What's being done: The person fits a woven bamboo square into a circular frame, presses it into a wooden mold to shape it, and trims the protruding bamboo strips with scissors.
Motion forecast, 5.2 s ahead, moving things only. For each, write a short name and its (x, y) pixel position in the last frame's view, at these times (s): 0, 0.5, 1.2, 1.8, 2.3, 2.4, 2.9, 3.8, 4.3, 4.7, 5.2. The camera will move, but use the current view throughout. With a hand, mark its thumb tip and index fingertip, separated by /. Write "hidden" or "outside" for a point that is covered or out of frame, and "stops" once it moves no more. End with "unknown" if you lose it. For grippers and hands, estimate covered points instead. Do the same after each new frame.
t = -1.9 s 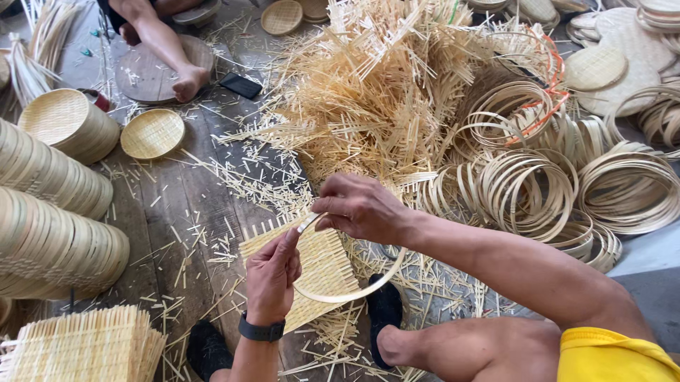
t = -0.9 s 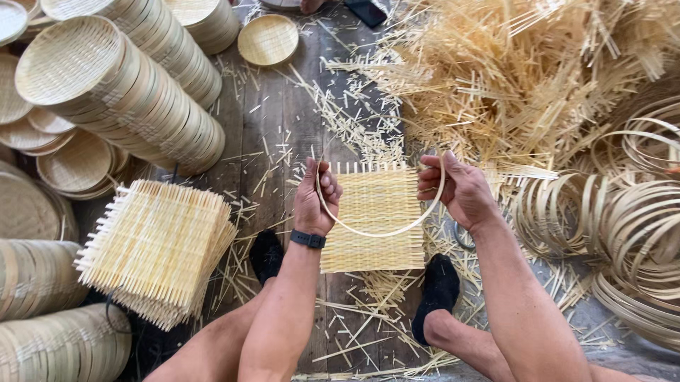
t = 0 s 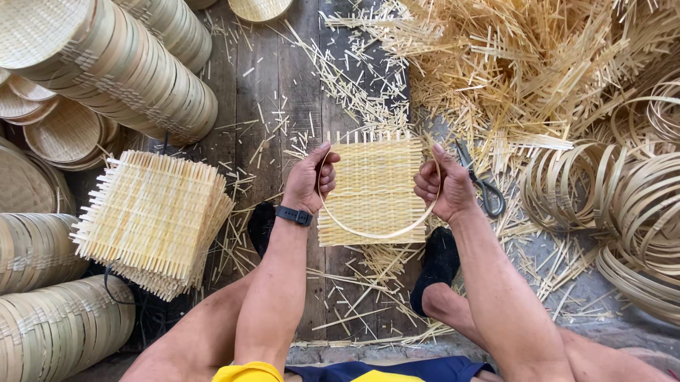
thin bamboo hoop: (378, 186) (380, 183) (370, 177) (366, 186) (366, 185) (365, 186) (368, 187) (370, 184) (367, 180) (364, 185) (362, 188)
woven bamboo mat: (372, 191) (372, 191) (372, 191) (372, 191) (372, 191) (372, 191) (372, 191) (367, 169) (368, 165) (365, 178) (363, 181)
left hand: (324, 143)/(333, 160) (323, 147)/(327, 164) (321, 160)/(318, 161) (323, 184)/(319, 181) (325, 182)/(319, 180) (325, 184)/(319, 182) (328, 183)/(322, 181) (360, 151)/(356, 140) (359, 145)/(359, 144) (358, 144)/(356, 150) (357, 144)/(350, 154)
right hand: (441, 144)/(434, 176) (443, 144)/(433, 171) (416, 169)/(418, 166) (407, 180)/(409, 174) (407, 181)/(409, 174) (407, 181)/(410, 175) (409, 181)/(411, 177) (343, 225)/(344, 186) (348, 202)/(350, 180) (372, 145)/(371, 143) (378, 143)/(382, 165)

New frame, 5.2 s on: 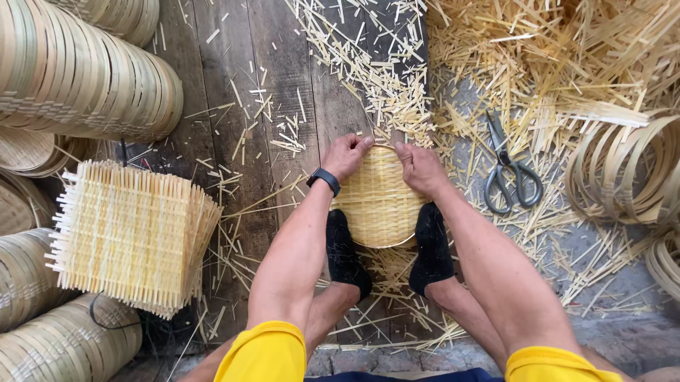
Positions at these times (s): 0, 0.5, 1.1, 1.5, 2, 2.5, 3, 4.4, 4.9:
thin bamboo hoop: (378, 196) (375, 198) (374, 203) (381, 199) (366, 207) (381, 200) (374, 201) (385, 198) (393, 202)
woven bamboo mat: (378, 196) (375, 198) (374, 205) (379, 204) (367, 209) (385, 199) (375, 199) (386, 198) (395, 203)
round wooden mold: hidden hidden hidden (381, 190) (368, 204) (384, 199) (377, 200) (387, 193) (396, 199)
metal scissors: (507, 166) (507, 166) (507, 166) (507, 166) (487, 175) (491, 201) (438, 218) (448, 194) (451, 190)
left hand: (371, 140)/(363, 149) (367, 141)/(361, 151) (375, 167)/(366, 152) (367, 215)/(382, 210) (390, 214)/(346, 180) (392, 218)/(404, 179) (394, 217)/(376, 178) (409, 199)/(363, 168) (409, 218)/(386, 169)
right hand: (397, 144)/(403, 166) (401, 139)/(409, 171) (443, 138)/(431, 140) (562, 200)/(573, 194) (486, 216)/(506, 198) (470, 222)/(478, 224) (422, 225)/(433, 243) (459, 207)/(476, 203) (454, 198)/(478, 190)

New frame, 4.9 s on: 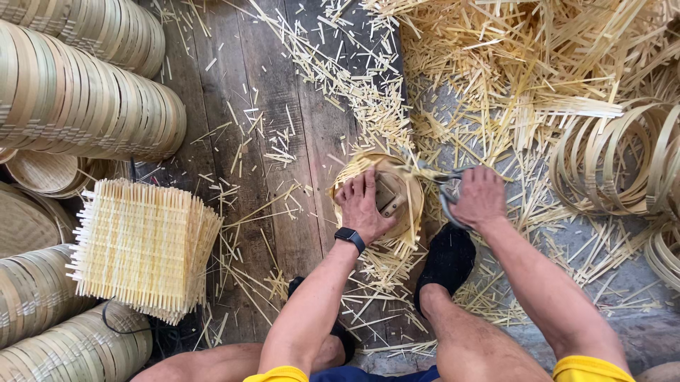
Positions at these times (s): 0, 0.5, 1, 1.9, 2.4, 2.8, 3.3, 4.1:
metal scissors: (444, 184) (432, 180) (431, 181) (435, 182) (431, 178) (433, 180) (431, 178) (428, 178)
left hand: (399, 212)/(371, 165) (391, 228)/(390, 172) (391, 215)/(362, 168) (380, 226)/(384, 172) (397, 217)/(388, 182) (391, 225)/(398, 193) (390, 228)/(398, 195) (381, 223)/(394, 182)

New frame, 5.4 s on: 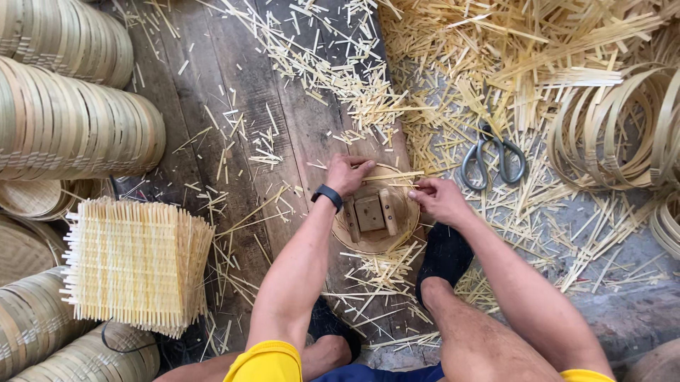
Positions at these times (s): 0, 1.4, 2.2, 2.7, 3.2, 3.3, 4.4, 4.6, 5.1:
thin bamboo hoop: (375, 209) (372, 191) (376, 181) (373, 189) (335, 203) (331, 214) outside stops
woven bamboo mat: (375, 209) (372, 191) (376, 181) (373, 189) (335, 203) (331, 214) outside stops
round wooden mold: (374, 212) (371, 187) (389, 194) (386, 200) (395, 209) (404, 205) (356, 194) (356, 189) (365, 182)
left hand: (372, 163)/(366, 161) (350, 219)/(354, 217) (359, 191)/(357, 172) (353, 192)/(355, 175) (298, 186)/(302, 183) (299, 208)/(297, 203) (277, 201)/(256, 189) (200, 251)/(133, 235) (131, 272)/(133, 260)
right hand: (414, 193)/(419, 188) (406, 206)/(407, 212) (384, 197)/(410, 173) (388, 204)/(408, 183) (411, 213)/(403, 193) (421, 211)/(420, 189) (396, 201)/(390, 201) (407, 202)/(399, 210) (413, 203)/(406, 208)

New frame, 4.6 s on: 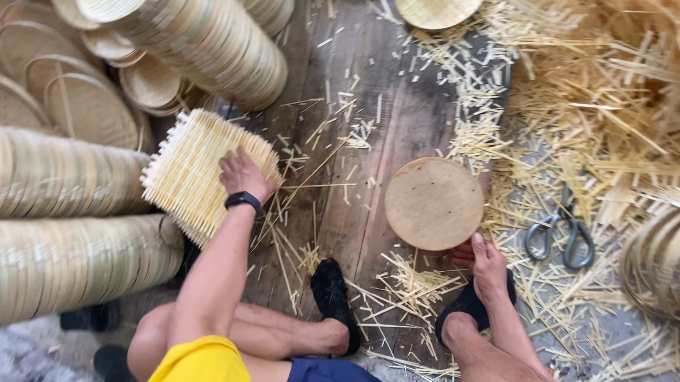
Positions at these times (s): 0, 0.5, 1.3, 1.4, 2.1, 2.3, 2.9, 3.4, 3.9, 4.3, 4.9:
woven bamboo mat: (207, 172) (212, 162) (446, 206) (441, 207) (446, 203) (445, 196) (458, 201) stops
thin bamboo hoop: hidden hidden hidden hidden hidden hidden outside outside (651, 167) (480, 246) (460, 304)
left hand: (276, 188)/(236, 147) (222, 174)/(226, 166) (413, 220)/(403, 195) (393, 203)/(377, 188) (419, 241)/(443, 200) (423, 249)/(451, 215) (472, 302)/(485, 265) outside/(507, 360) (440, 360)/(441, 327) (394, 199)/(413, 202) (436, 172)/(424, 224)
right hand: (477, 236)/(463, 240) (481, 240)/(469, 243) (482, 229)/(486, 221) (481, 230)/(484, 222) (483, 228)/(488, 224) (489, 226)/(498, 223) outside outside (547, 261)/(540, 248) (450, 251)/(481, 212) (432, 237)/(443, 231)

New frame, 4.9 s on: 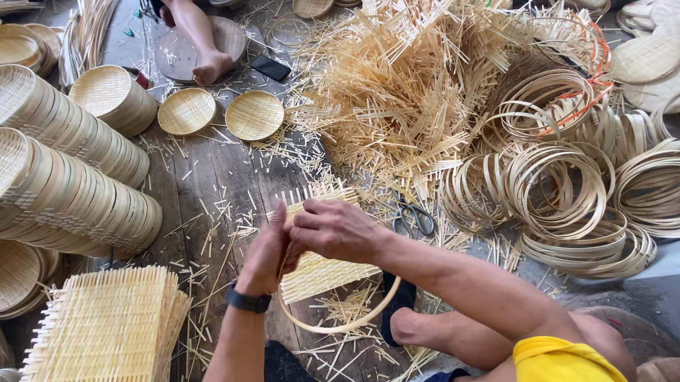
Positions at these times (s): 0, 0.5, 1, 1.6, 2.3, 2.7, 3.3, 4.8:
woven bamboo mat: (324, 249) (324, 249) (324, 249) (324, 249) (324, 249) (324, 249) (324, 249) (324, 215)
thin bamboo hoop: (340, 276) (352, 282) (322, 243) (321, 235) (322, 239) (321, 237) (322, 238) (323, 230)
left hand: (274, 205)/(289, 242) (280, 213)/(299, 244) (259, 215)/(271, 223) (261, 219)/(263, 236) (286, 252)/(279, 244) (285, 250)/(280, 246) (285, 251)/(278, 248) (307, 202)/(306, 203)
right hand: (295, 243)/(297, 234) (307, 240)/(313, 237) (352, 186)/(344, 204) (349, 186)/(367, 204) (355, 225)/(356, 217) (354, 221)/(354, 215) (355, 222)/(356, 217) (312, 271)/(303, 243)

